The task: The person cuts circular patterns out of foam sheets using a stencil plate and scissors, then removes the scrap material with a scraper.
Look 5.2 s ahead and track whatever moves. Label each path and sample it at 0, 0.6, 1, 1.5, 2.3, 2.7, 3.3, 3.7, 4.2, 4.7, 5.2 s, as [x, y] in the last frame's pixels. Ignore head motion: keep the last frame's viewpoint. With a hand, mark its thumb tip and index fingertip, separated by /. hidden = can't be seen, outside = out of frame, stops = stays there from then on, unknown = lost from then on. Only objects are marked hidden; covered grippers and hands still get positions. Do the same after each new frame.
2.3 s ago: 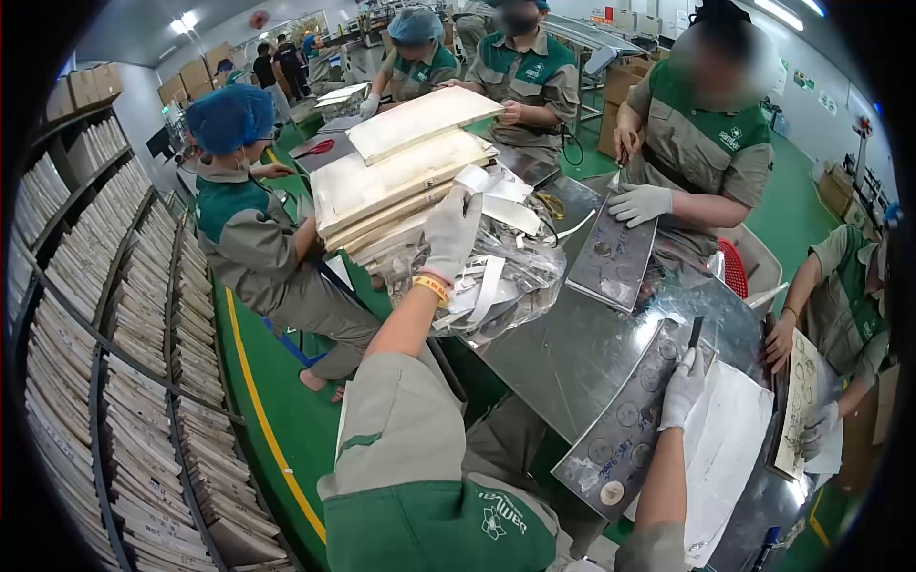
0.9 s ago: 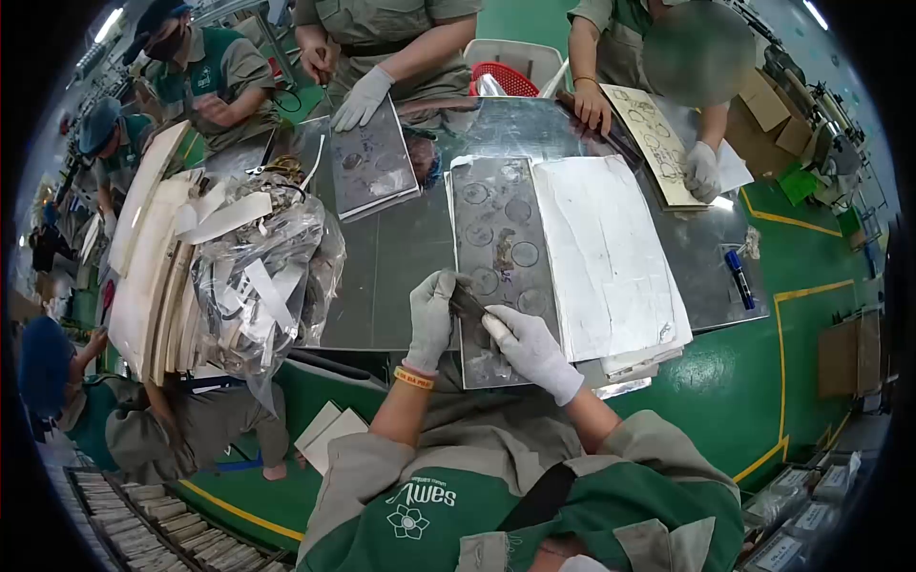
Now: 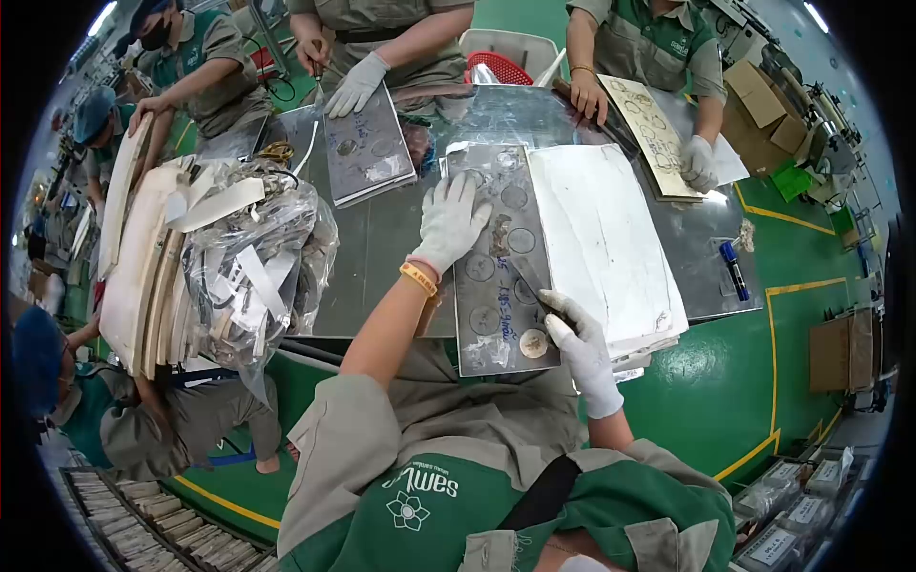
dark metal hand scraper: [545, 300] [539, 297] [538, 298] [550, 222] [521, 160] [503, 158] stops
left hand: [485, 210]/[470, 178] [465, 202]/[465, 185] [464, 206]/[462, 190] [467, 214]/[438, 184] [499, 380]/[497, 321] [496, 360]/[503, 321] stops
right hand: [552, 321]/[543, 295] [548, 316]/[540, 295] [548, 319]/[540, 299] [560, 211]/[549, 215] [532, 125]/[523, 127] [508, 126]/[502, 131] [503, 134]/[499, 138] stops

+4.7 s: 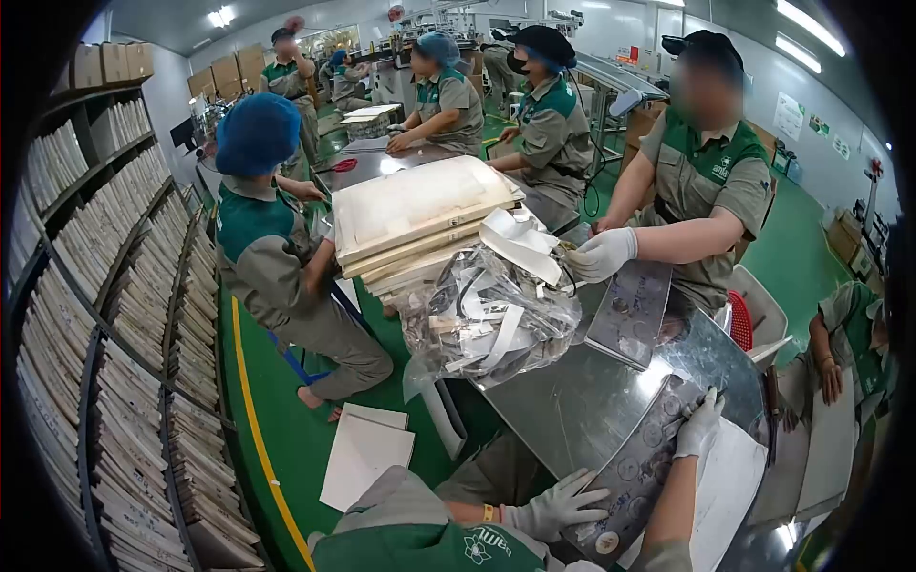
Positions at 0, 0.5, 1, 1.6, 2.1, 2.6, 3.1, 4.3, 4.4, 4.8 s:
dark metal hand scraper: [697, 409] [696, 409] [695, 408] [695, 409] [696, 408] [695, 408] [695, 407] [720, 381] stops
right hand: [715, 389]/[711, 390] [714, 389]/[712, 390] [715, 390]/[711, 389] [716, 390]/[711, 390] [715, 390]/[711, 391] [715, 390]/[710, 391] [715, 389]/[711, 392] [739, 362]/[730, 362] [729, 360]/[721, 362] [728, 361]/[721, 365]

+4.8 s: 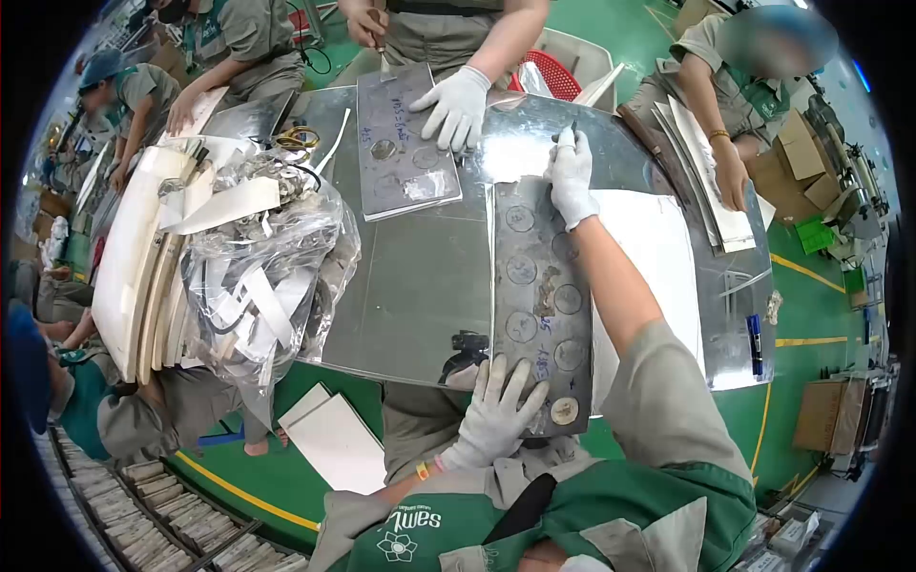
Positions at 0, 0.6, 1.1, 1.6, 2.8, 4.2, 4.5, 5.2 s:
dark metal hand scraper: [561, 157] [529, 169] [521, 170] [580, 181] [602, 233] [575, 207] [575, 212] [503, 361]
right hand: [563, 130]/[556, 138] [527, 145]/[522, 153] [523, 149]/[517, 155] [576, 153]/[566, 159] [643, 187]/[624, 195] [584, 173]/[574, 183] [584, 180]/[574, 195] [500, 369]/[495, 355]

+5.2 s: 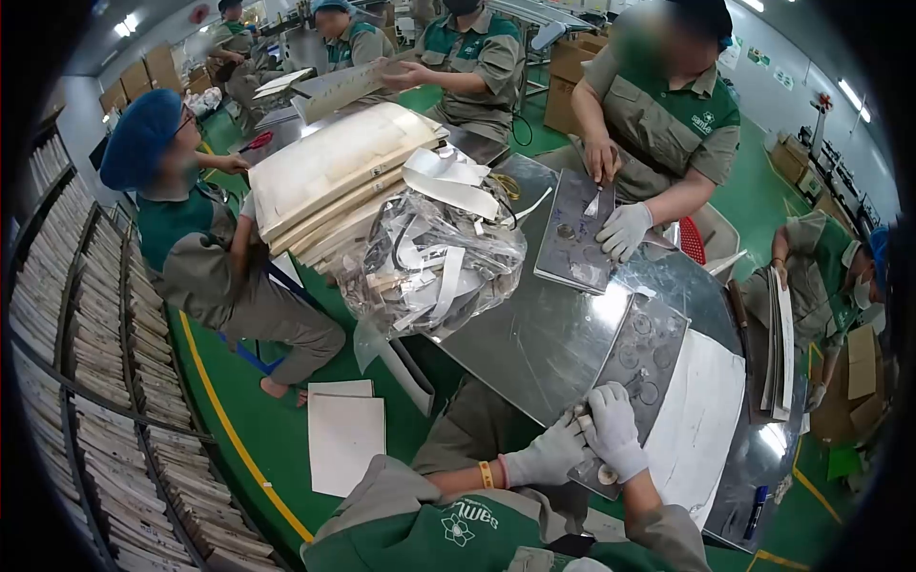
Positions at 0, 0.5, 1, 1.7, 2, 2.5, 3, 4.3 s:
dark metal hand scraper: [590, 410] [665, 399] [680, 346] [637, 365] [689, 345] [672, 322] [604, 375] [573, 384]
right hand: [584, 416]/[588, 403] [679, 389]/[673, 369] [711, 311]/[702, 315] [640, 351]/[641, 351] [729, 315]/[708, 311] [680, 299]/[668, 304] [601, 360]/[609, 354] [561, 393]/[571, 382]

